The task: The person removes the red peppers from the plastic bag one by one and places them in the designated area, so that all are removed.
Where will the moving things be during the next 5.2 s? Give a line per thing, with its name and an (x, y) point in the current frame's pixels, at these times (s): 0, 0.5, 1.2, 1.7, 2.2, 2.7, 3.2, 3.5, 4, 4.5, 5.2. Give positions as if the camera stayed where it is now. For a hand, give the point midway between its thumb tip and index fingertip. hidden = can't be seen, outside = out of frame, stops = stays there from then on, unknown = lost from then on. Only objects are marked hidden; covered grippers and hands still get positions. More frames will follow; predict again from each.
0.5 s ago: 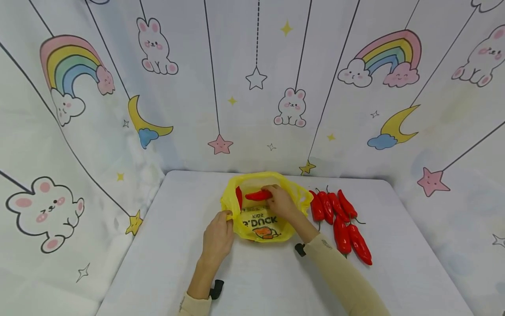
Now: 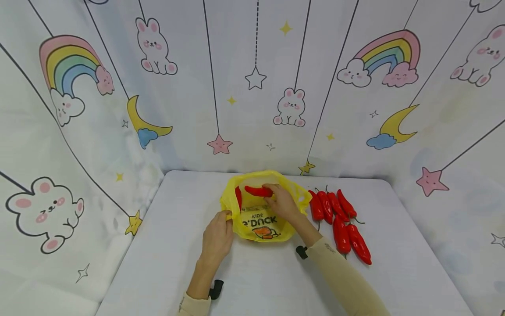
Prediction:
red pepper: (259, 191) (261, 187) (264, 185) (268, 183) (274, 182) (279, 183) (286, 187) (294, 191) (309, 196) (317, 203) (324, 213)
right hand: (265, 193) (266, 191) (268, 189) (271, 190) (277, 192) (281, 196) (287, 200) (295, 202) (309, 208) (317, 214) (326, 223)

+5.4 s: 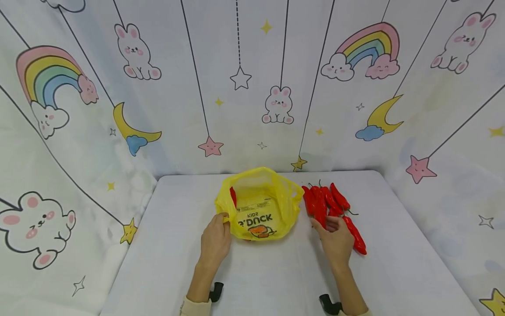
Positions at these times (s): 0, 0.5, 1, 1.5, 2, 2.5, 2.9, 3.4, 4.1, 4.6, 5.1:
red pepper: (320, 210) (325, 216) (326, 220) (325, 222) (325, 226) (324, 227) (324, 228) (324, 232) stops
right hand: (322, 220) (329, 225) (330, 230) (331, 233) (330, 236) (330, 236) (329, 235) (326, 224) (316, 211) (309, 207) (294, 203)

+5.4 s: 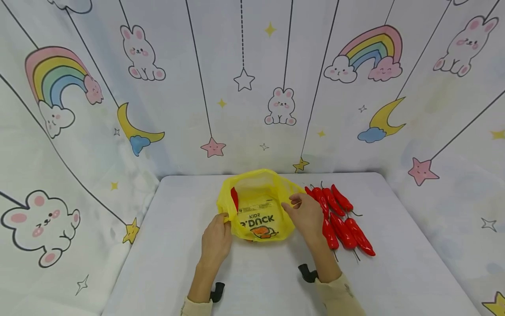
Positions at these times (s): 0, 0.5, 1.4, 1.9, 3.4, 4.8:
right hand: (288, 203) (274, 203) (260, 204) (254, 204) (240, 207) (239, 211)

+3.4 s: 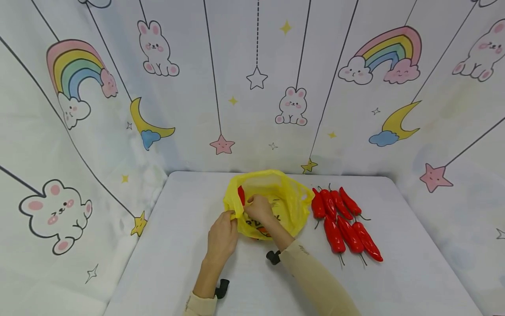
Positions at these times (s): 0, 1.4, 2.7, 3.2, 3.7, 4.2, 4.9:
red pepper: (241, 196) (244, 195) (253, 193) (257, 193) (260, 194) (267, 194) (283, 191)
right hand: (247, 206) (246, 209) (257, 206) (261, 206) (265, 206) (272, 207) (289, 204)

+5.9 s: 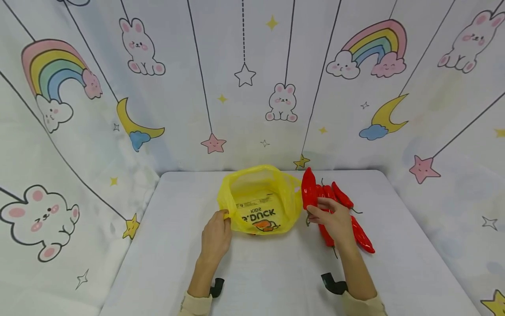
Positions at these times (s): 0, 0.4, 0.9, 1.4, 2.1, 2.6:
red pepper: (309, 190) (317, 196) (325, 212) (323, 219) (323, 227) (323, 229)
right hand: (314, 202) (323, 208) (331, 222) (328, 234) (328, 241) (329, 243)

